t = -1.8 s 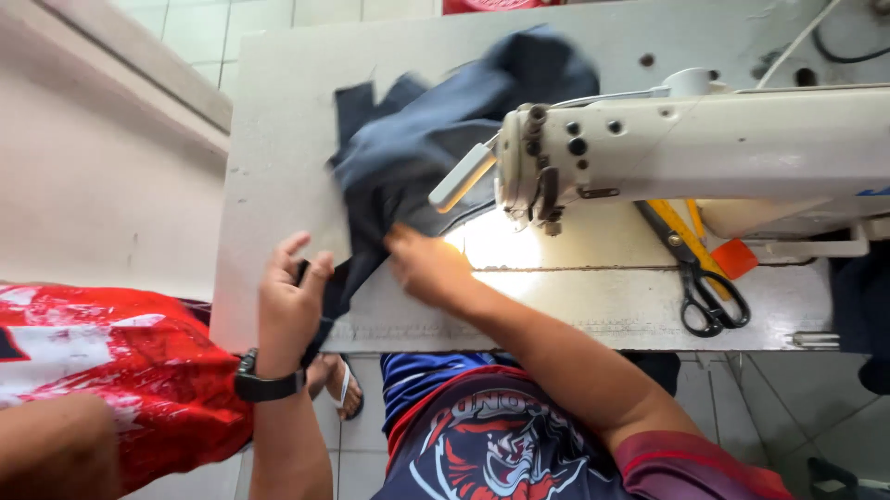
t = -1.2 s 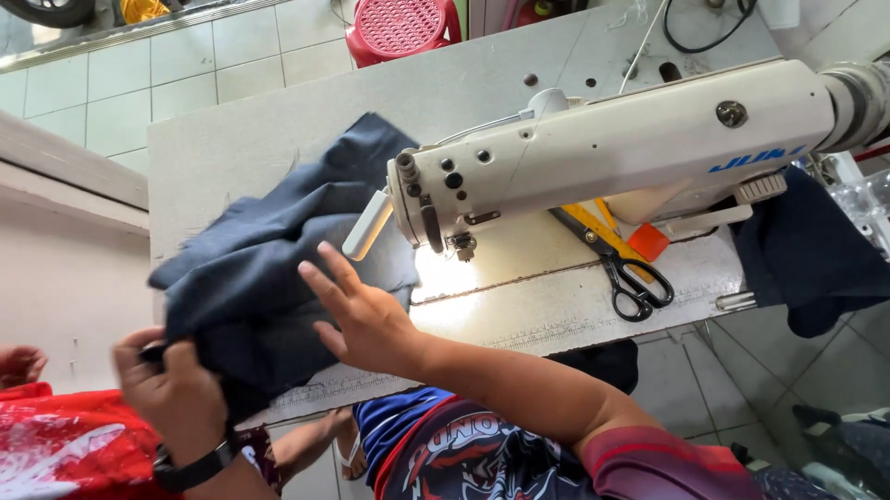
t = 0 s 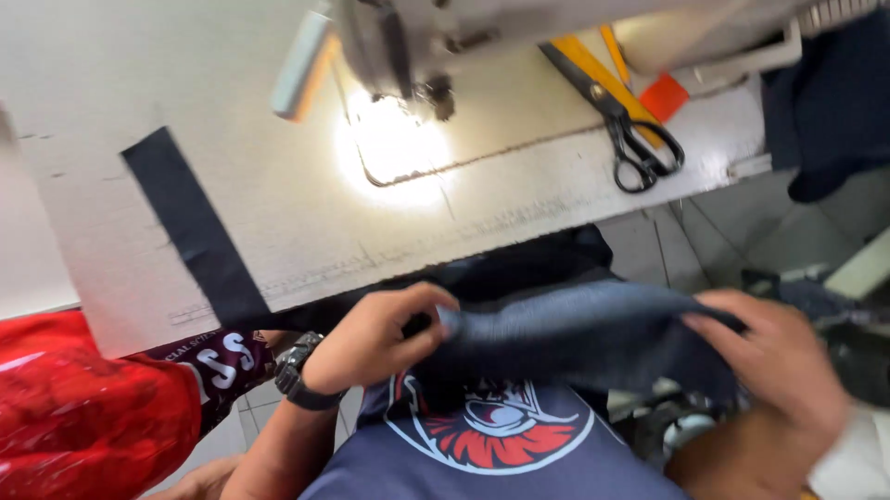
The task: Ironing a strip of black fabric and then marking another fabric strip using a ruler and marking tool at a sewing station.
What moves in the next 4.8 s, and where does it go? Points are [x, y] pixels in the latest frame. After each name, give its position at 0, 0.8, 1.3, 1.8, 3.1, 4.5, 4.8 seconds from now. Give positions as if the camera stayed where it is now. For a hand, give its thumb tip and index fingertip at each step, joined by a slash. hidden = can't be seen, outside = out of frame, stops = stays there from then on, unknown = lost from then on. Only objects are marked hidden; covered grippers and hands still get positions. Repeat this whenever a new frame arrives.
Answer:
large dark fabric piece: [556, 326] [549, 269] [581, 259] stops
long black fabric strip: [202, 236] [234, 303] [181, 290] [103, 271] [334, 161] [347, 138] [333, 141]
left hand: [444, 331]/[453, 306] [475, 285]/[469, 281] [497, 415]/[530, 353] outside [419, 226]/[400, 187] [263, 50]/[199, 7] [278, 11]/outside
right hand: [688, 324]/[684, 312] [609, 266]/[629, 235] [436, 372]/[397, 322] [363, 312]/[358, 326] [506, 251]/[507, 225] [465, 260]/[455, 237] [442, 297]/[436, 276]

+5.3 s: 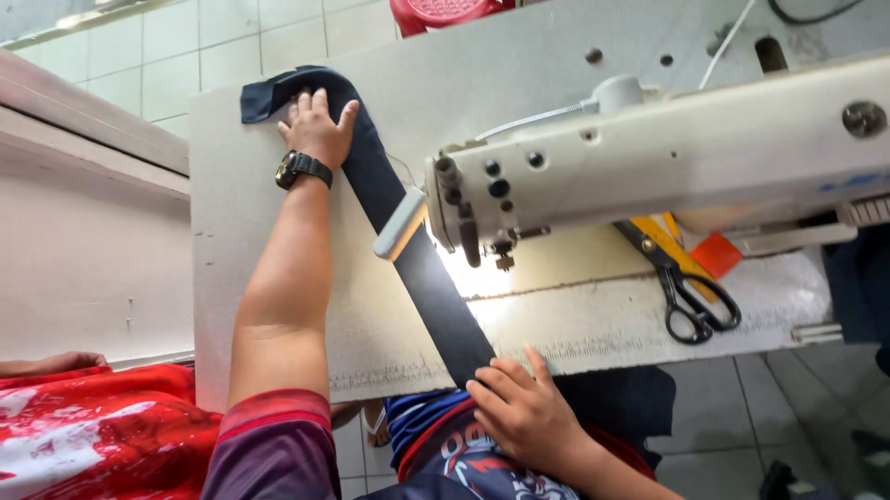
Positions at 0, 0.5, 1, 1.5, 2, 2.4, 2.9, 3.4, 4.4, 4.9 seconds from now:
long black fabric strip: [392, 215] [390, 213] [417, 256] [382, 195] [389, 204] [389, 204] [389, 204] [389, 204] [379, 202] [374, 205]
yellow ruler: [670, 250] [670, 250] [670, 250] [670, 250] [670, 250] [670, 250] [668, 225] [666, 225] [682, 296] [456, 328]
orange square tailor's chalk: [715, 254] [715, 254] [715, 254] [715, 254] [719, 249] [747, 267] [708, 253] [719, 259] [801, 402] [573, 384]
left hand: [354, 102]/[321, 90] [348, 88]/[317, 70] [406, 162]/[363, 135] [452, 318]/[432, 287] [455, 323]/[443, 301] [455, 322]/[443, 302] [452, 319]/[441, 301] [443, 317]/[429, 293] [423, 231]/[394, 188] [429, 307]/[407, 255]
right hand: [477, 412]/[470, 390] [467, 398]/[464, 377] [517, 388]/[514, 365] [728, 311]/[734, 296] [705, 266]/[736, 241] [736, 268]/[757, 271] [691, 252]/[704, 244] [687, 256]/[704, 246] [749, 393]/[759, 374] [548, 399]/[544, 382]

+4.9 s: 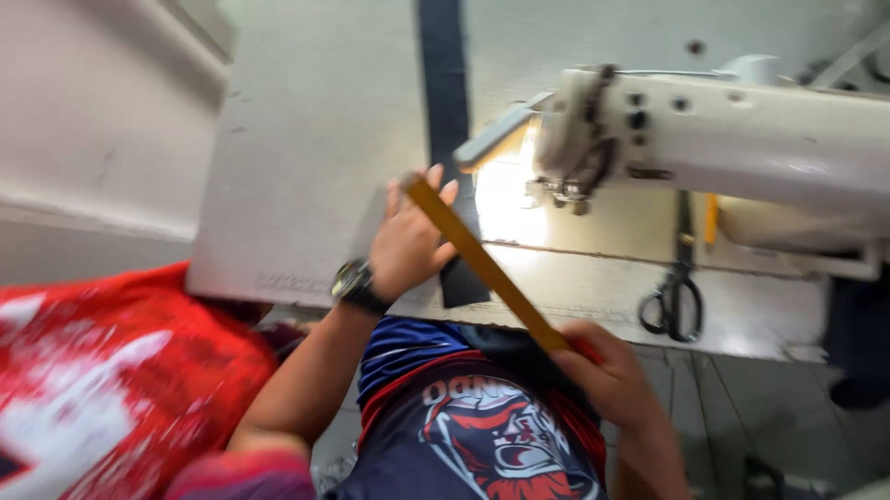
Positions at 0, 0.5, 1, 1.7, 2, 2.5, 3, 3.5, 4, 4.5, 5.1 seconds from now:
long black fabric strip: [448, 118] [455, 121] [455, 165] [456, 195] [466, 206] [463, 223] stops
yellow ruler: [487, 268] [412, 248] [374, 264] [379, 281] [392, 302] [392, 309] [376, 295] [387, 286] [409, 321] [369, 301] [374, 306]
orange square tailor's chalk: [584, 347] [482, 330] [484, 327] [488, 322] [504, 341] [544, 319] hidden hidden hidden [543, 318] [540, 314]
left hand: [458, 243]/[453, 185] [409, 240]/[430, 245] [380, 253]/[379, 227] [412, 273]/[424, 263] [432, 296]/[451, 280] [430, 306]/[442, 290] [378, 294]/[378, 284] [324, 255]/[288, 233] [473, 331]/[480, 318] [432, 295]/[450, 280] [439, 298]/[451, 282]
right hand: [556, 356]/[555, 340] [462, 333]/[460, 324] [485, 296]/[474, 272] [480, 307]/[470, 297] [501, 328]/[491, 316] [532, 318]/[535, 293] [503, 348]/[482, 337] [508, 345]/[498, 341] [505, 345]/[495, 334] [532, 326]/[532, 314] [534, 325]/[549, 291]

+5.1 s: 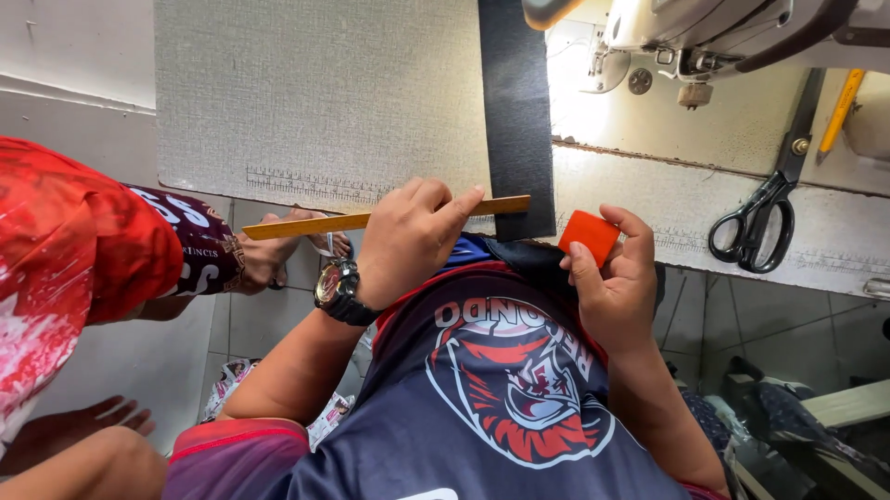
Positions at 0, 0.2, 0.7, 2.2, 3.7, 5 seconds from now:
orange square tailor's chalk: [588, 237] [579, 237] [580, 237] [572, 236] [572, 222] [569, 226]
right hand: [577, 249]/[603, 210] [572, 248]/[593, 206] [574, 248]/[597, 207] [557, 245]/[591, 213] [564, 227]/[572, 222] [568, 236]/[580, 231]

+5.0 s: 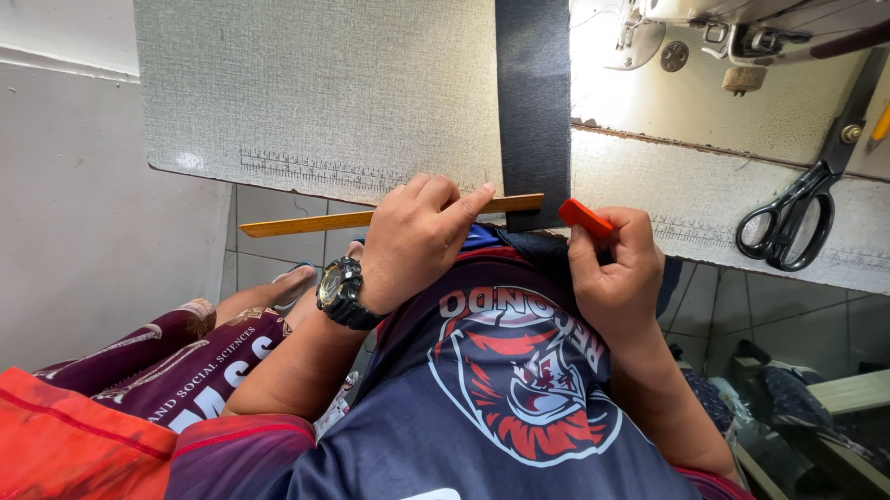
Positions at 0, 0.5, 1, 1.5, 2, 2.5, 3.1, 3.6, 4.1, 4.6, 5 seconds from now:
yellow ruler: [391, 217] [392, 216] [391, 216] [391, 217] [391, 216] [391, 217] [391, 218] [391, 217] [434, 188] [448, 182] [448, 181]
orange square tailor's chalk: [585, 218] [561, 228] [557, 226] [552, 227] [558, 226] [560, 227] [555, 227] [554, 227] [552, 226] [552, 227] [575, 278]
left hand: [470, 210]/[493, 186] [471, 209]/[492, 187] [471, 209]/[492, 187] [471, 210]/[492, 186] [471, 210]/[492, 186] [470, 210]/[491, 189] [471, 208]/[490, 188] [470, 210]/[491, 190] [521, 182]/[501, 126] [541, 195]/[524, 115] [541, 195]/[524, 116]
right hand: [584, 228]/[597, 224] [565, 239]/[581, 198] [560, 235]/[570, 195] [547, 233]/[551, 193] [550, 234]/[565, 190] [551, 233]/[573, 189] [544, 233]/[560, 190] [545, 233]/[558, 192] [546, 230]/[556, 193] [545, 229]/[555, 192] [570, 287]/[578, 242]

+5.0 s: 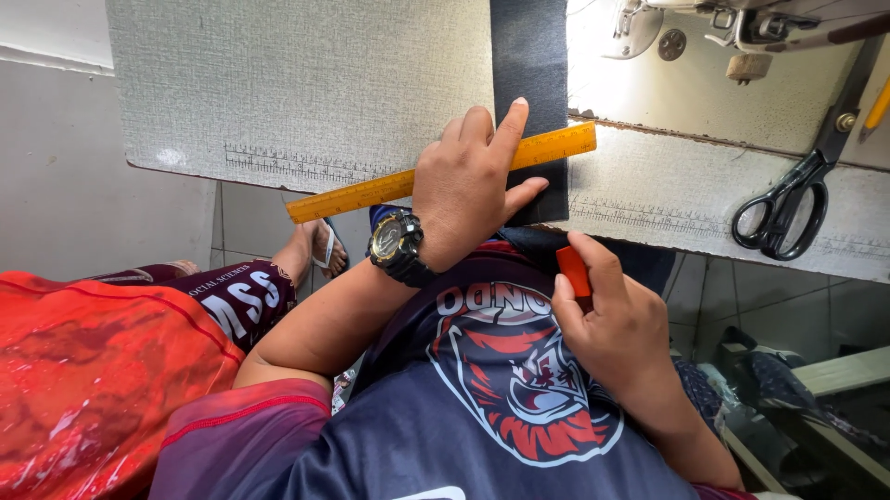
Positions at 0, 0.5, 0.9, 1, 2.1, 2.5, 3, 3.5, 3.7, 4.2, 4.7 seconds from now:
yellow ruler: [442, 174] [385, 192] [388, 214] [386, 213] [384, 214] [385, 213] [385, 214] [379, 217] [377, 219] [384, 215] [387, 214]
orange square tailor's chalk: [573, 271] [620, 217] [662, 164] [663, 164] [662, 165] [662, 165] [662, 165] [654, 166] [649, 166] [653, 167] [662, 168]
left hand: [537, 187]/[519, 105] [478, 181]/[486, 143] [480, 205]/[492, 179] [479, 205]/[491, 180] [479, 204]/[491, 181] [479, 202]/[491, 181] [479, 203]/[491, 182] [478, 212]/[489, 190] [472, 211]/[483, 189] [474, 209]/[487, 190] [480, 206]/[491, 186]
right hand: [567, 280]/[576, 234] [607, 226]/[643, 181] [649, 170]/[694, 133] [650, 171]/[695, 134] [649, 171]/[695, 135] [648, 172]/[694, 133] [648, 173]/[697, 134] [639, 173]/[693, 137] [632, 177]/[679, 138] [637, 175]/[688, 139] [646, 174]/[694, 139]

